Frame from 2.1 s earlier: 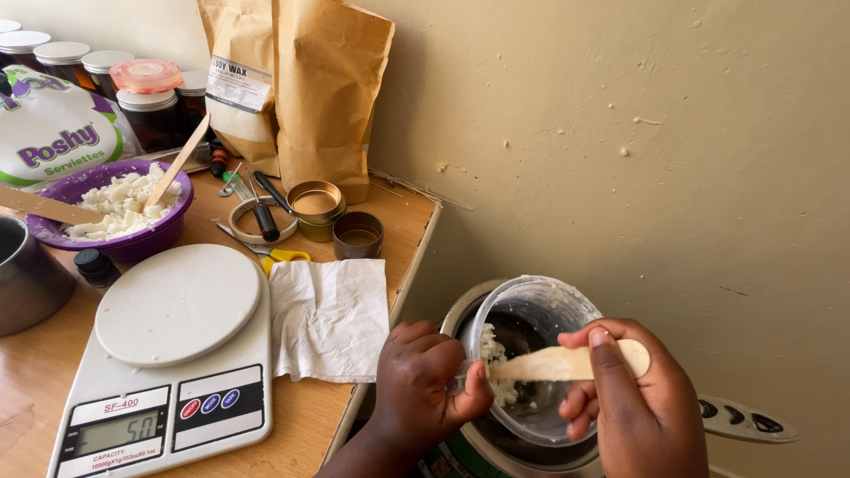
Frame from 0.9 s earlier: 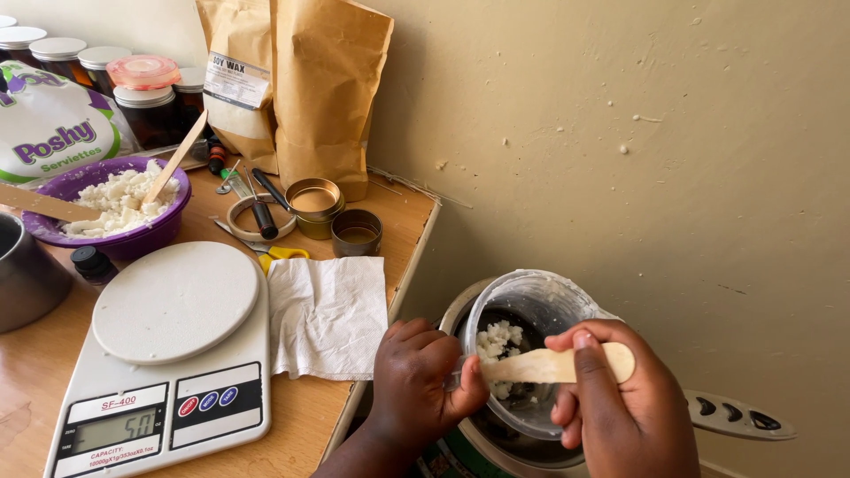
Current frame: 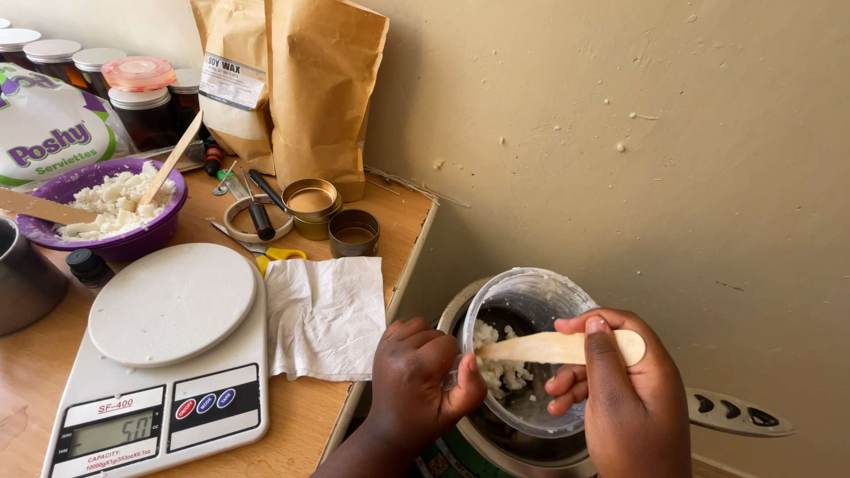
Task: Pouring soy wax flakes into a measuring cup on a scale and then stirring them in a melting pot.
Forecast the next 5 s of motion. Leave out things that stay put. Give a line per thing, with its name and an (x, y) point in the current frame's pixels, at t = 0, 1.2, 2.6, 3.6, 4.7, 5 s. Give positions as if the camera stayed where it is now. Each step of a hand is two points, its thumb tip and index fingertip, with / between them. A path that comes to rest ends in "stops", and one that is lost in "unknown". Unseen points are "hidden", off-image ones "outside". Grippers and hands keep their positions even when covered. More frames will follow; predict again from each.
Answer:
wooden stirring stick: (560, 348) (577, 341) (579, 372) (592, 326) stops
right hand: (599, 322)/(567, 329) (618, 322)/(593, 318) (594, 344)/(569, 353) (616, 320)/(670, 289) (705, 389)/(674, 388) (714, 384)/(682, 392)

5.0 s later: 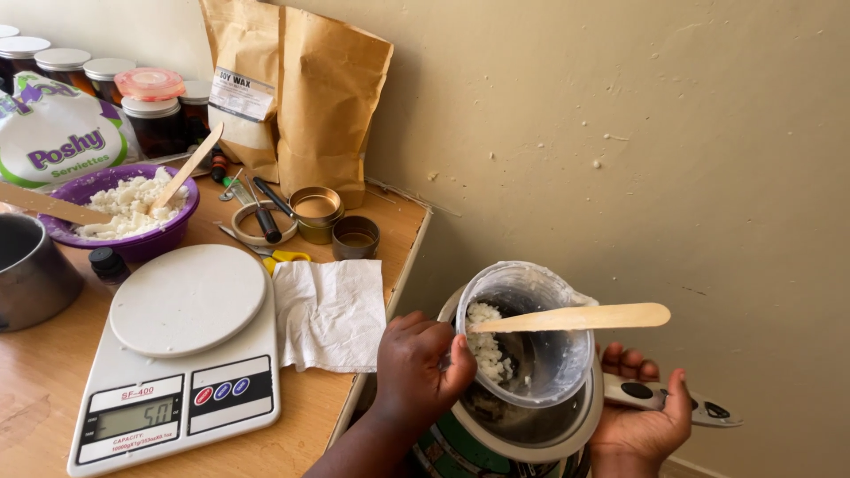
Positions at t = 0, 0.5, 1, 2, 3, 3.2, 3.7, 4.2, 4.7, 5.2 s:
clear plastic measuring cup: (526, 335) (526, 334) (530, 337) (531, 336) (533, 350) (528, 351) stops
wooden stirring stick: (568, 319) (570, 317) (579, 318) (578, 321) (572, 311) (546, 304) (568, 321) (590, 324) (546, 347) (558, 320)
left hand: (461, 340)/(439, 367) (459, 339)/(435, 368) (464, 338)/(438, 370) (466, 339)/(440, 371) (472, 351)/(446, 373) (474, 351)/(448, 373) stops
right hand: (679, 373)/(652, 382) (649, 360)/(648, 382) (652, 357)/(653, 379) (652, 351)/(658, 373) (611, 295)/(623, 277) (573, 282)/(561, 273) (607, 310)/(603, 298) (624, 309)/(618, 301) (573, 321)/(559, 321) (592, 314)/(584, 307)

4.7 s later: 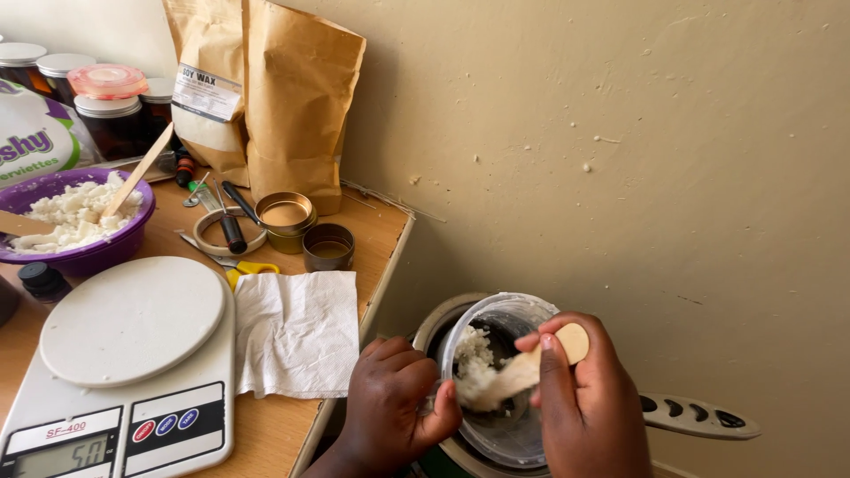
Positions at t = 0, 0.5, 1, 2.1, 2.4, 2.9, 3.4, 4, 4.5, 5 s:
wooden stirring stick: (529, 369) (542, 340) (531, 371) (550, 347) (565, 370) (570, 353) (534, 372) (599, 357) (580, 356) (554, 351)
right hand: (558, 340)/(543, 339) (578, 334)/(570, 325) (557, 341)/(539, 352) (590, 338)/(584, 330) (600, 344)/(587, 336) (604, 346)/(595, 335) (552, 347)/(532, 359) (633, 346)/(621, 340) (613, 345)/(608, 335) (592, 341)/(582, 330)

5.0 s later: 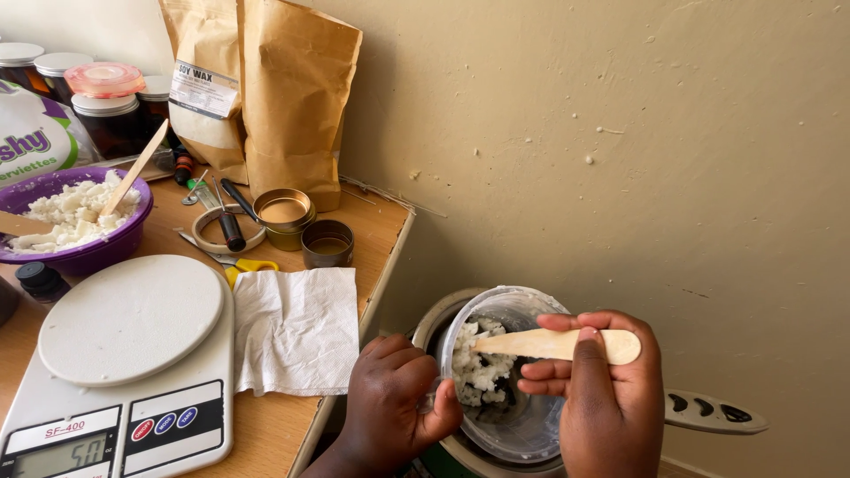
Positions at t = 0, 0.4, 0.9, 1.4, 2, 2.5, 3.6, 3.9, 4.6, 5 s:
clear plastic measuring cup: (513, 373) (513, 371) (513, 373) (505, 364) (504, 349) (506, 349) (503, 363) stops
wooden stirring stick: (555, 345) (578, 344) (540, 368) (528, 369) (575, 368) (586, 356) (540, 351) (530, 381) (563, 339) (571, 336)
left hand: (455, 378)/(421, 399) (450, 375)/(417, 399) (454, 374)/(422, 394) (442, 365)/(415, 391) (434, 353)/(408, 386) (434, 354)/(422, 324) (441, 362)/(438, 316) stops
right hand: (594, 335)/(584, 324) (604, 345)/(609, 328) (573, 349)/(556, 338) (552, 350)/(534, 344) (609, 343)/(589, 337) (614, 336)/(599, 325) (575, 338)/(561, 332) (550, 358)/(534, 362) (587, 327)/(576, 322) (607, 333)/(604, 325)

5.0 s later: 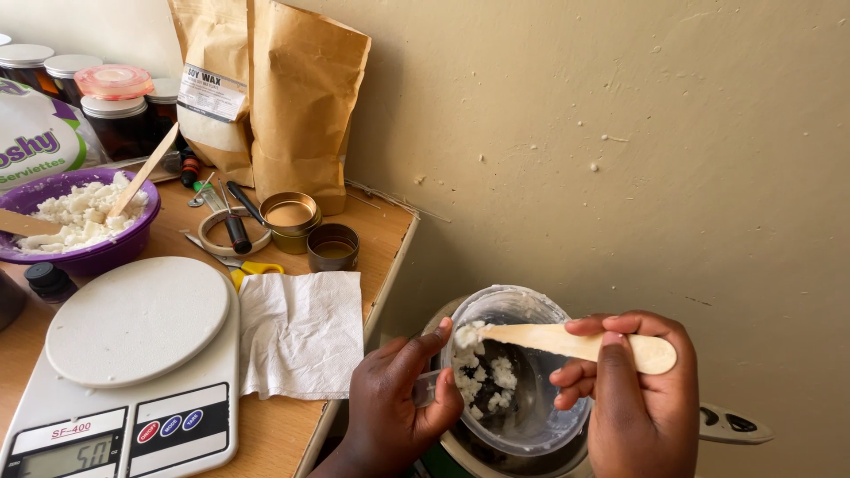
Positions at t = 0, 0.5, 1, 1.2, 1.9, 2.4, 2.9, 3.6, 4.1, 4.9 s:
wooden stirring stick: (576, 343) (532, 355) (549, 357) (562, 353) (563, 359) (535, 366) (566, 365) (563, 347) (538, 386) (559, 364)
right hand: (613, 340)/(609, 331) (553, 338)/(532, 341) (561, 348)/(536, 347) (590, 343)/(576, 338) (581, 344)/(554, 348) (564, 346)/(542, 345) (554, 365)/(533, 371) (603, 340)/(592, 331) (550, 363)/(525, 366) (577, 350)/(549, 352)

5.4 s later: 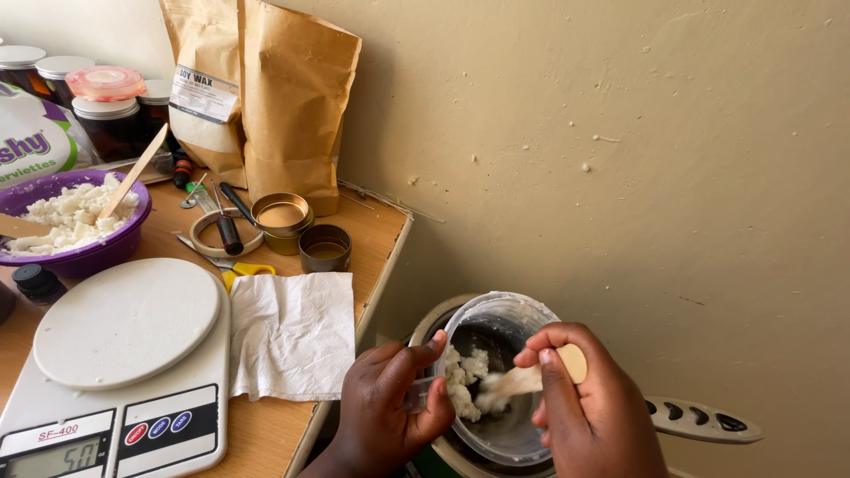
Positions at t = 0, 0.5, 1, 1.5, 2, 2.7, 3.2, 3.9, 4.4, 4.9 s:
wooden stirring stick: (531, 378) (516, 361) (532, 394) (553, 368) (552, 352) (557, 369) (526, 366) (547, 353) (540, 364) (540, 393)
right hand: (550, 353)/(528, 359) (542, 346)/(513, 347) (545, 370)/(523, 365) (547, 367)/(512, 363) (585, 341)/(571, 329) (546, 370)/(515, 366) (545, 348)/(517, 357) (562, 343)/(533, 342) (568, 345)/(549, 343) (554, 363)/(533, 366)

